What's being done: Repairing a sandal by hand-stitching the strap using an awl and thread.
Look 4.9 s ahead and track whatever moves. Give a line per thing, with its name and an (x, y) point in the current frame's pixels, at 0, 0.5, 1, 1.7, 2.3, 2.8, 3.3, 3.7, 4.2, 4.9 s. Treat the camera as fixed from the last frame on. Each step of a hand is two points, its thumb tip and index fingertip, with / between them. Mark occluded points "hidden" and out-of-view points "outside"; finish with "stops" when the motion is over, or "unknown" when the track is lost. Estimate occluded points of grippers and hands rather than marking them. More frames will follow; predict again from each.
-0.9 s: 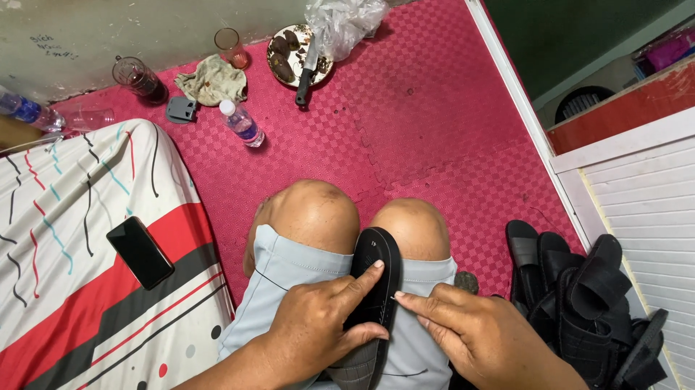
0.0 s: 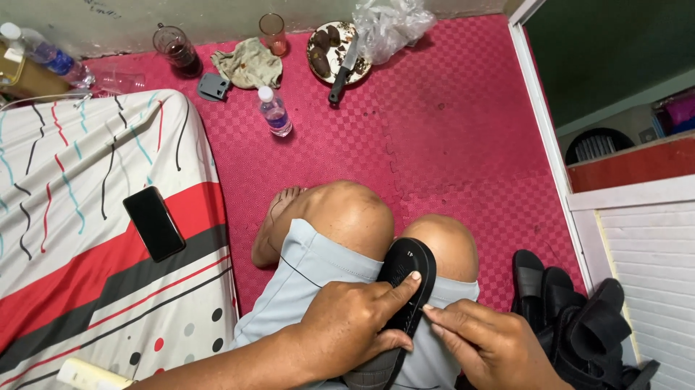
black slide sandal with grey strap: (393, 314) (390, 314) (391, 317) (386, 331) (379, 351) (394, 331) stops
stitching awl: (424, 310) (440, 319) (426, 311) (499, 335) hidden hidden (451, 283) (430, 308) (431, 311) (433, 314)
black thread: (302, 273) (288, 292) (291, 289) hidden hidden (313, 238) (404, 310) (352, 291) (332, 260) (294, 234)
left hand: (413, 350)/(417, 276) (388, 368)/(393, 367) (402, 333)/(398, 309) (421, 290)/(442, 266) (434, 334)/(465, 295) (219, 142)/(226, 144) (379, 332)/(378, 273) (328, 308)/(331, 299) (282, 221)/(275, 229) (438, 303)/(454, 278)
right hand: (436, 332)/(426, 310) (439, 334)/(437, 310) (438, 333)/(427, 308) (531, 319)/(480, 353) unknown

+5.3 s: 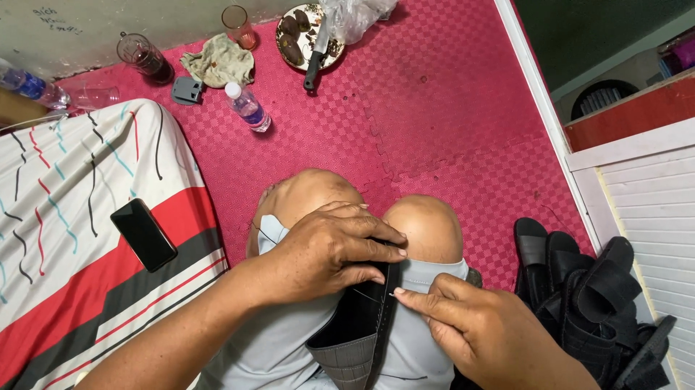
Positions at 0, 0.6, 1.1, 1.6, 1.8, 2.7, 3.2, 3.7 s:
black slide sandal with grey strap: (357, 320) (354, 316) (353, 316) (353, 317) (352, 315) (369, 300) stops
stitching awl: (395, 295) (395, 295) (394, 293) (393, 294) (390, 294) (399, 303) (419, 305) hidden
black thread: (365, 296) (365, 296) (365, 296) (365, 296) (365, 296) (258, 262) (267, 267) (264, 272)
left hand: (387, 283)/(405, 259) (382, 279)/(397, 256) (381, 279)/(396, 255) (381, 280)/(397, 257) (381, 278)/(396, 255) (337, 306)/(325, 314) (381, 291)/(383, 283) (388, 315)/(384, 263)
right hand: (433, 323)/(398, 294) (433, 322)/(397, 293) (428, 320)/(395, 292) (425, 321)/(395, 295) (416, 314)/(390, 294) (406, 316)/(396, 296) (414, 308)/(411, 288) (462, 322)/(441, 297)

